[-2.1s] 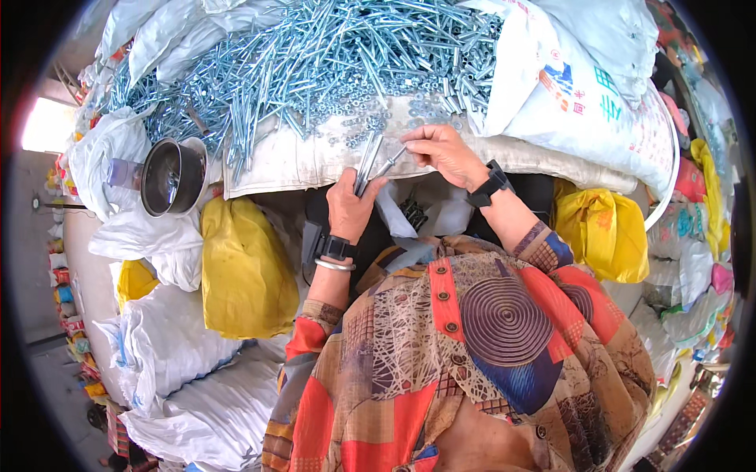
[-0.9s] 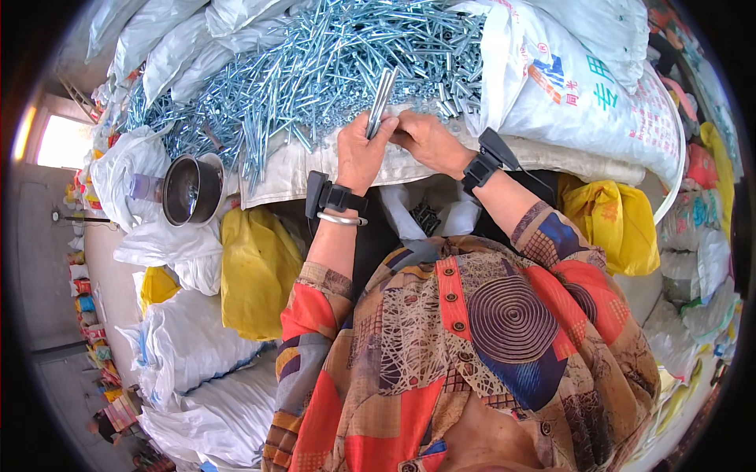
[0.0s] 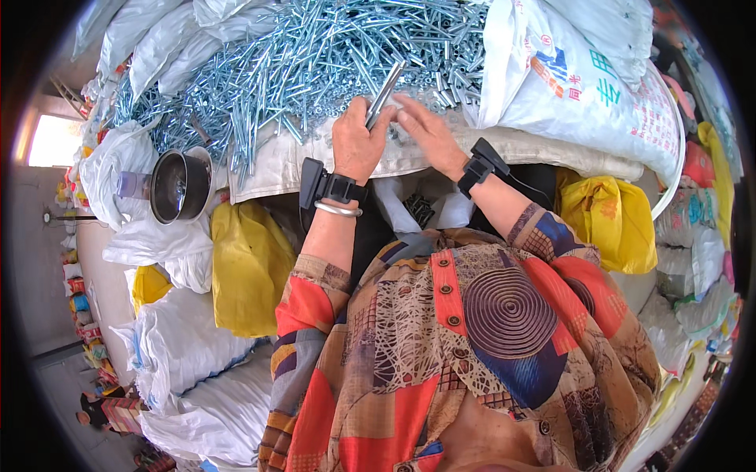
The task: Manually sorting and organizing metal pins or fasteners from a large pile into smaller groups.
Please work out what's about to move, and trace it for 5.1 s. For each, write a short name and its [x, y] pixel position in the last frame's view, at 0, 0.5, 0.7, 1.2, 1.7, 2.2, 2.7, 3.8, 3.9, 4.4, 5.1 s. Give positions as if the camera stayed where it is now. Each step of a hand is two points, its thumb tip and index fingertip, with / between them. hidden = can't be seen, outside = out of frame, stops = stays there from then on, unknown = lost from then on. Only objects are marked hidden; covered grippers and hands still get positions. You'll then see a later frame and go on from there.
bunch of long steel bolts: [384, 94] [381, 95] [382, 93] [385, 96] [366, 100] [379, 135] [392, 149] [382, 164] [382, 165] [395, 165] [352, 155]
steel bolt with sleeve: hidden hidden hidden hidden [388, 136] [402, 178] hidden hidden hidden hidden hidden
steel bolt with sleeve: hidden hidden hidden hidden hidden hidden hidden [400, 158] [401, 157] [417, 157] [378, 158]
short metal sleeve: hidden hidden hidden hidden hidden hidden hidden [437, 86] [434, 88] [433, 127] hidden
left hand: [390, 110]/[369, 115] [389, 111]/[368, 115] [389, 110]/[369, 114] [393, 111]/[369, 116] [382, 113]/[364, 118] [401, 158]/[392, 162] [409, 170]/[406, 170] [396, 177]/[392, 189] [397, 177]/[393, 189] [408, 180]/[403, 191] [363, 171]/[368, 179]
right hand: [403, 115]/[397, 100] [408, 108]/[397, 97] [410, 108]/[401, 94] [410, 111]/[403, 93] [391, 148]/[392, 141] [403, 195]/[410, 192] [408, 211]/[419, 204] [439, 100]/[435, 86] [434, 103]/[431, 86] [431, 134]/[433, 117] [412, 136]/[406, 125]

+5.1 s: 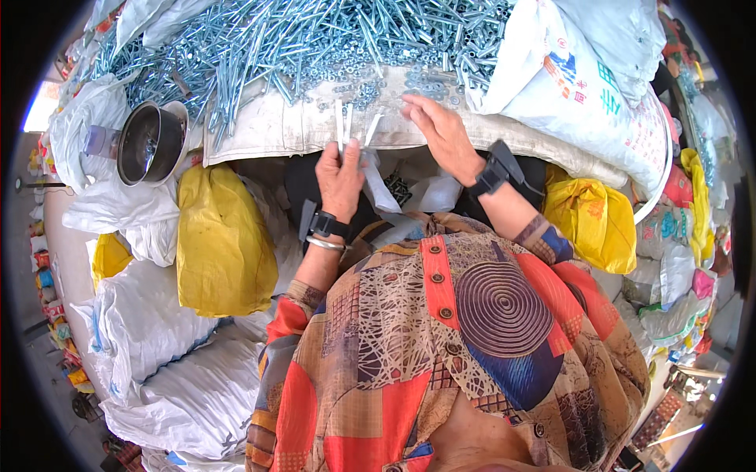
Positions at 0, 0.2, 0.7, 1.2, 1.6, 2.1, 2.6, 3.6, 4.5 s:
bunch of long steel bolts: [343, 125] [322, 126] [327, 126] [329, 128] [334, 129] [334, 131] [334, 132] [332, 130] [295, 100]
steel bolt with sleeve: [371, 131] [347, 126] [353, 132] [354, 130] [359, 126] [362, 124] [359, 127] [359, 121] [364, 101]
left hand: [353, 143]/[357, 152] [332, 137]/[330, 156] [337, 139]/[333, 159] [337, 141]/[336, 156] [347, 145]/[340, 156] [352, 143]/[339, 160] [350, 145]/[338, 158] [348, 142]/[342, 153] [315, 109]/[334, 126]
right hand: [413, 111]/[406, 100] [380, 111]/[374, 93] [422, 107]/[415, 101] [416, 106]/[416, 102] [382, 89]/[385, 81] [381, 96]/[378, 89] [373, 113]/[367, 107] [372, 101]/[364, 97] [369, 86]/[370, 91]

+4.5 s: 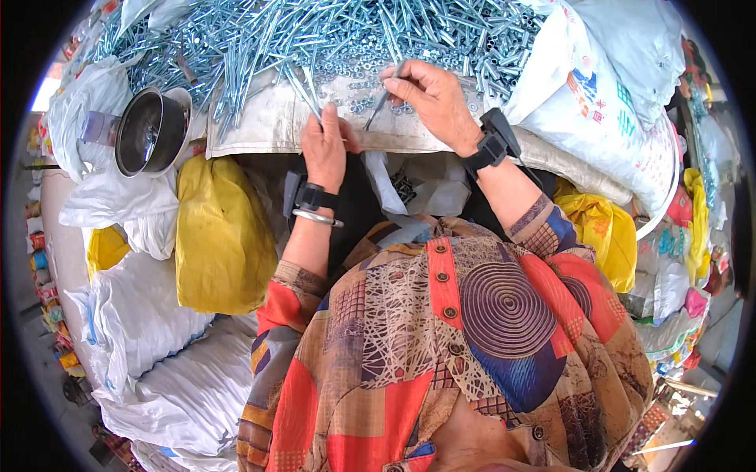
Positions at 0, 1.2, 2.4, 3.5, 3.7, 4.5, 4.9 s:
bunch of long steel bolts: [307, 93] [370, 68] [374, 65] [369, 113] [372, 121] [381, 142] [365, 139]
steel bolt with sleeve: hidden hidden hidden [389, 112] [396, 120] [408, 143] [402, 151]
left hand: [328, 104]/[346, 123] [380, 81]/[355, 89] [381, 80]/[355, 88] [380, 131]/[381, 139] [380, 137]/[386, 146] [390, 156]/[386, 167] [374, 149]/[381, 161]
right hand: [389, 85]/[388, 90] [383, 86]/[378, 69] [407, 68]/[392, 63] [431, 123]/[435, 116] [450, 79]/[448, 75] [435, 121]/[426, 125] [419, 130]/[405, 128]

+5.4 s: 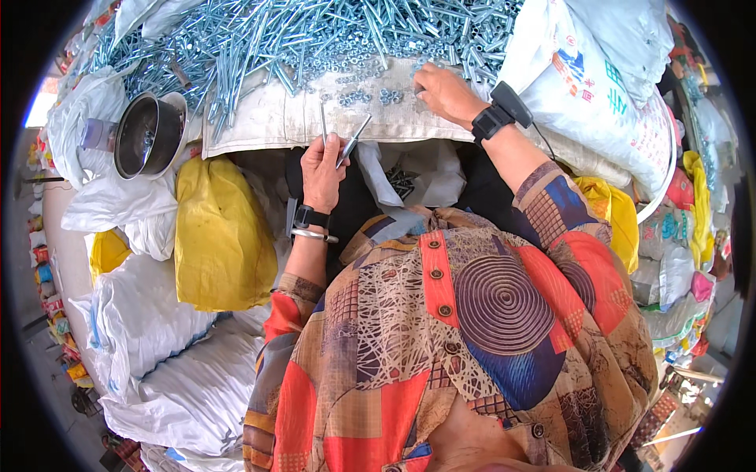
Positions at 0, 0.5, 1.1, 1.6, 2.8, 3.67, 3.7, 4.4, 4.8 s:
bunch of long steel bolts: [324, 125] [326, 127] [340, 129] [341, 130] [341, 126] [338, 129] [337, 129] [347, 128] [341, 94]
steel bolt with sleeve: [353, 142] [357, 136] [374, 126] [373, 124] [370, 134] [369, 124] [370, 123] [380, 132] [397, 102]
left hand: [332, 134]/[345, 144] [341, 139]/[346, 147] [360, 142]/[357, 153] [359, 140]/[353, 152] [351, 139]/[351, 154] [355, 141]/[353, 153] [354, 141]/[353, 153] [358, 139]/[361, 153] [351, 105]/[360, 114]
right hand: [422, 91]/[419, 86] [398, 101]/[398, 94] [387, 117]/[384, 108] [386, 115]/[386, 105] [408, 64]/[406, 60] [388, 90]/[381, 85] [386, 93]/[378, 89] [385, 132]/[378, 135] [406, 97]/[398, 94]

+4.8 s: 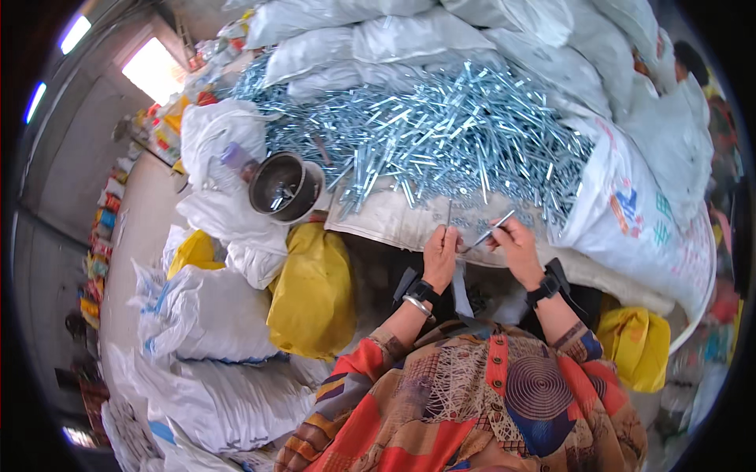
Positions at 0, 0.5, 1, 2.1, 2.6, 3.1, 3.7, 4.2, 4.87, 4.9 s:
bunch of long steel bolts: [448, 217] [492, 212] [489, 205] [492, 214] [477, 226] [469, 214] [481, 243] [495, 260] [493, 274] [492, 276]
steel bolt with sleeve: [488, 232] hidden hidden hidden [481, 255] hidden hidden hidden hidden hidden
short metal sleeve: hidden hidden hidden hidden hidden hidden [528, 192] [521, 240] [499, 271] [496, 275]
left hand: [454, 228]/[458, 237] [493, 222]/[485, 222] [490, 215]/[475, 217] [496, 220]/[479, 220] [485, 233]/[466, 241] [467, 228]/[474, 235] [476, 256]/[482, 262] [486, 275]/[491, 279] [480, 283]/[479, 281] [479, 284]/[477, 281]
right hand: [495, 230]/[490, 226] [486, 239]/[486, 231] [482, 240]/[487, 215] [507, 217]/[497, 213] [479, 269]/[490, 266] [517, 244]/[519, 241] [533, 200]/[533, 190] [526, 239]/[518, 227] [514, 263]/[504, 261] [512, 266]/[503, 263]

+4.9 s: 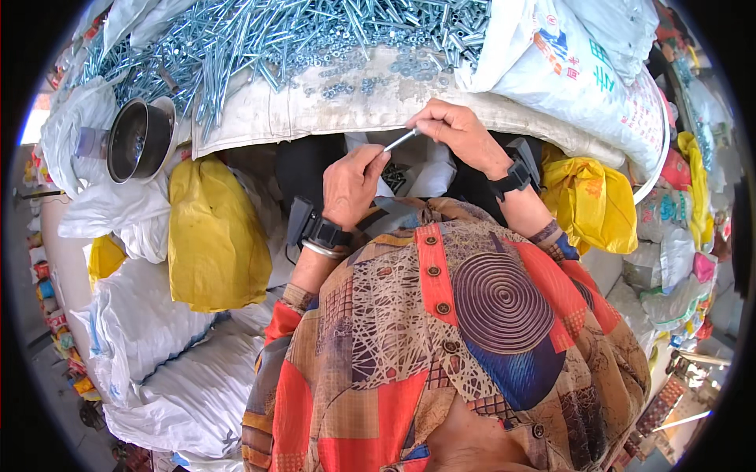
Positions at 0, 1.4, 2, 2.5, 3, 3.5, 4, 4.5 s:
bunch of long steel bolts: [399, 140] [356, 108] [363, 109] [355, 105] [359, 103] [359, 102] [355, 110] [371, 87]
short metal sleeve: [404, 138] [351, 114] [356, 119] [348, 117] [351, 116] [351, 115] [351, 120] [366, 98]
left hand: [385, 154]/[382, 151] [343, 127]/[341, 133] [354, 128]/[346, 133] [344, 123]/[340, 131] [347, 123]/[344, 130] [347, 122]/[343, 129] [342, 120]/[345, 131] [344, 92]/[339, 82]
right hand: [421, 123]/[409, 122] [391, 84]/[389, 76] [374, 98]/[374, 89] [402, 56]/[393, 48] [405, 51]/[396, 46] [371, 82]/[365, 68] [367, 90]/[367, 73] [374, 83]/[368, 80]

